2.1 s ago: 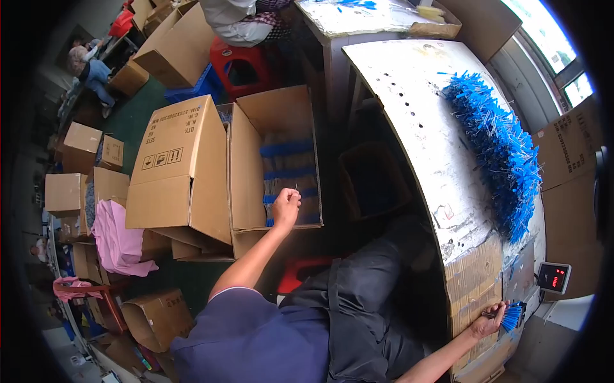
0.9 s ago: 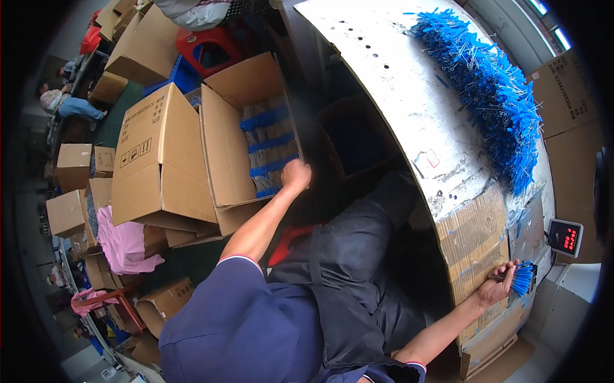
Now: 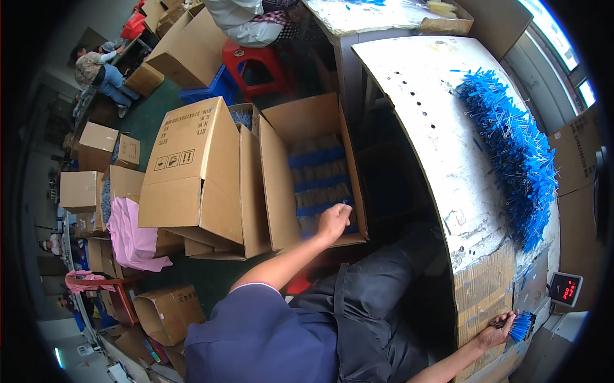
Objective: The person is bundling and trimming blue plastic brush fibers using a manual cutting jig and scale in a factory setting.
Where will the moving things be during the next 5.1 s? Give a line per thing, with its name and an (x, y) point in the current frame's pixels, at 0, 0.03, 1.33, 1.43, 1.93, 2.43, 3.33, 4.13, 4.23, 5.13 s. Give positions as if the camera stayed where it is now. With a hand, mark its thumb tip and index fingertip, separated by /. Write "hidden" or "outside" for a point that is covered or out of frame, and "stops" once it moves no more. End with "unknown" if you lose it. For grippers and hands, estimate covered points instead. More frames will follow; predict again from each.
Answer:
bundle of blue-tipped sticks: (518, 326) (519, 326) (518, 326) (518, 327) (517, 325) (517, 324) (489, 231) (487, 220) (484, 217) (481, 215)
open cardboard box of blue-tipped sticks: (312, 172) (312, 172) (315, 174) (315, 174) (303, 189) (306, 196) stops
thin bare metal rod: hidden hidden hidden hidden hidden hidden (348, 124) (328, 133) (332, 142) (314, 138)
left hand: (349, 207)/(349, 211) (342, 202)/(343, 205) (322, 250)/(323, 243) (325, 249)/(325, 243) (298, 264)/(300, 260) (304, 215)/(305, 212) (344, 93)/(350, 94) (322, 106)/(322, 103) (330, 112)/(332, 110) (326, 108)/(331, 107)
right hand: (514, 316)/(518, 309) (514, 316)/(518, 309) (513, 315)/(518, 308) (513, 315)/(518, 309) (512, 315)/(517, 309) (512, 315)/(515, 309) (478, 226)/(479, 218) (475, 217)/(473, 211) (473, 216)/(471, 209) (470, 216)/(469, 210)

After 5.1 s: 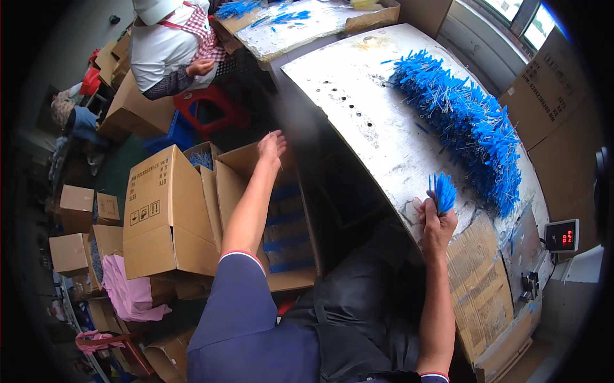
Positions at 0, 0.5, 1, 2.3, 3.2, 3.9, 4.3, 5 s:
bundle of blue-tipped sticks: (442, 196) (466, 205) (472, 206) (459, 202) (478, 228) (514, 292) stops
thin bare metal rod: (270, 163) (261, 163) (266, 165) (214, 135) hidden hidden hidden hidden
single blue-tipped stick: hidden (515, 248) (515, 248) (515, 248) (515, 248) (515, 248) (513, 246) (521, 274)
left hand: (274, 132)/(278, 130) (249, 147)/(252, 144) (251, 159)/(253, 156) (208, 138)/(208, 138) (328, 192)/(332, 186) (505, 219)/(508, 220) (506, 226)/(508, 227) (516, 269)/(513, 267)
right hand: (431, 200)/(428, 195) (448, 202)/(447, 197) (455, 204)/(456, 199) (445, 201)/(447, 197) (467, 227)/(465, 222) (510, 286)/(510, 283) (512, 286)/(512, 282) (513, 284)/(513, 279)

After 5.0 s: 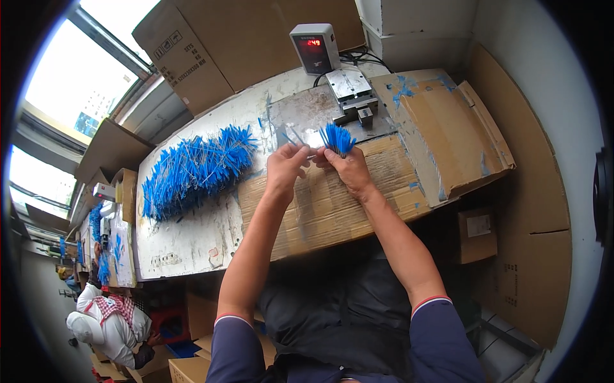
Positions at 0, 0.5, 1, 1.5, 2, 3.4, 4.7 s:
bundle of blue-tipped sticks: (338, 143) (345, 139) (340, 143) (345, 140) (345, 137) (351, 137) (355, 139)
single blue-tipped stick: hidden hidden hidden (261, 119) (321, 133) hidden hidden
left hand: (307, 147)/(307, 149) (289, 134)/(288, 135) (260, 137)/(253, 139) (263, 131)/(265, 138) (317, 150)/(320, 159) (315, 163)/(319, 165) (169, 176)/(165, 173)
right hand: (327, 149)/(322, 148) (333, 147)/(330, 143) (326, 152)/(324, 151) (333, 149)/(330, 150) (330, 147)/(329, 143) (335, 145)/(333, 142) (341, 145)/(339, 145)

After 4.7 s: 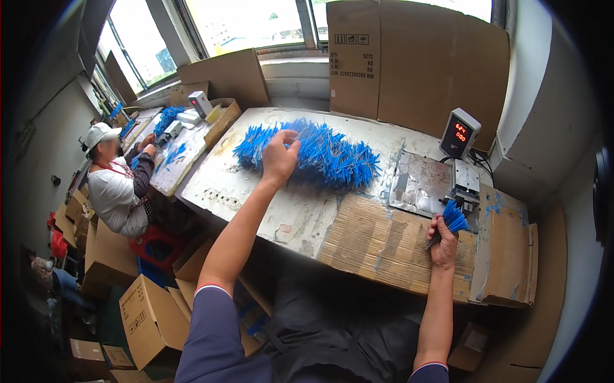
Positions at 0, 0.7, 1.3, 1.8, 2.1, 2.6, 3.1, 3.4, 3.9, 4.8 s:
bundle of blue-tipped sticks: (452, 220) (437, 217) (421, 219) (417, 220) (417, 221) (424, 221) (421, 219) (415, 214) (416, 219) (416, 220)
small handful of blue-tipped sticks: hidden hidden hidden hidden hidden (297, 131) (302, 116) (271, 108) (266, 108) (251, 97)
left hand: (299, 143)/(296, 137) (287, 131)/(283, 134) (289, 135)/(283, 136) (300, 142)/(293, 143) (296, 124)/(289, 129) (314, 131)/(309, 130) (304, 123)/(299, 121) (278, 115)/(270, 114) (273, 113)/(264, 111) (255, 92)/(258, 90)
right hand: (441, 218)/(438, 217) (424, 217)/(423, 217) (408, 219)/(407, 219) (406, 220)/(405, 220) (405, 220)/(405, 221) (412, 220)/(411, 220) (410, 220)/(409, 219) (403, 216)/(403, 216) stops

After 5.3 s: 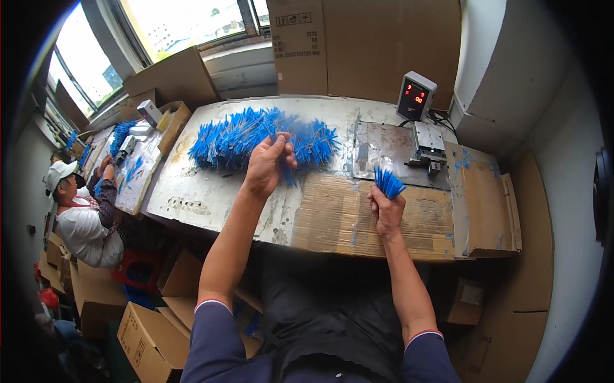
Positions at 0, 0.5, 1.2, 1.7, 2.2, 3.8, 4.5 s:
bundle of blue-tipped sticks: (388, 187) (385, 175) (384, 174) (402, 170) (421, 177) (391, 164) (381, 164)
small handful of blue-tipped sticks: (282, 153) (357, 184) (359, 183) (358, 176) (345, 170) (351, 171) (359, 177)
left hand: (281, 135)/(288, 135) (366, 181)/(368, 185) (367, 184)/(371, 189) (363, 180)/(370, 184) (357, 177)/(358, 170) (355, 173)/(365, 180) (365, 178)/(365, 188)
right hand: (375, 186)/(374, 188) (369, 181)/(370, 175) (370, 179)/(371, 176) (383, 172)/(387, 173) (404, 166)/(406, 170) (374, 167)/(376, 167) (366, 163)/(366, 166)

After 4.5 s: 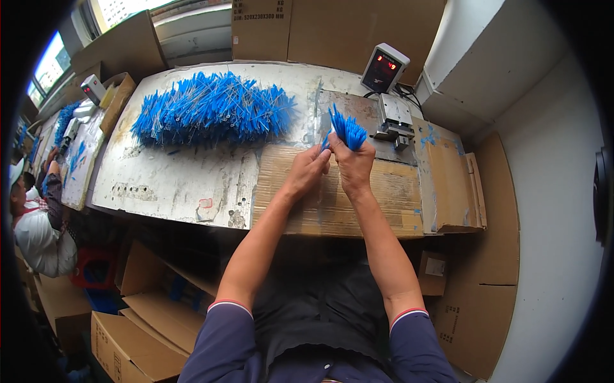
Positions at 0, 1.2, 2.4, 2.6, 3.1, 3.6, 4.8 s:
bundle of blue-tipped sticks: (350, 135) (346, 131) (364, 152) (358, 154) (367, 160) (348, 149) (348, 158)
small handful of blue-tipped sticks: (323, 148) (323, 152) (304, 143) (301, 145) (293, 142) (316, 150) (298, 153)
left hand: (330, 150)/(330, 161) (332, 152)/(331, 160) (316, 143)/(321, 138) (316, 141)/(322, 139) (308, 140)/(316, 142) (334, 157)/(329, 136) (294, 140)/(299, 138)
right hand: (333, 134)/(334, 137) (327, 135)/(330, 137) (348, 142)/(349, 141) (342, 144)/(343, 144) (351, 154)/(350, 155) (332, 151)/(333, 145) (330, 165)/(332, 162)

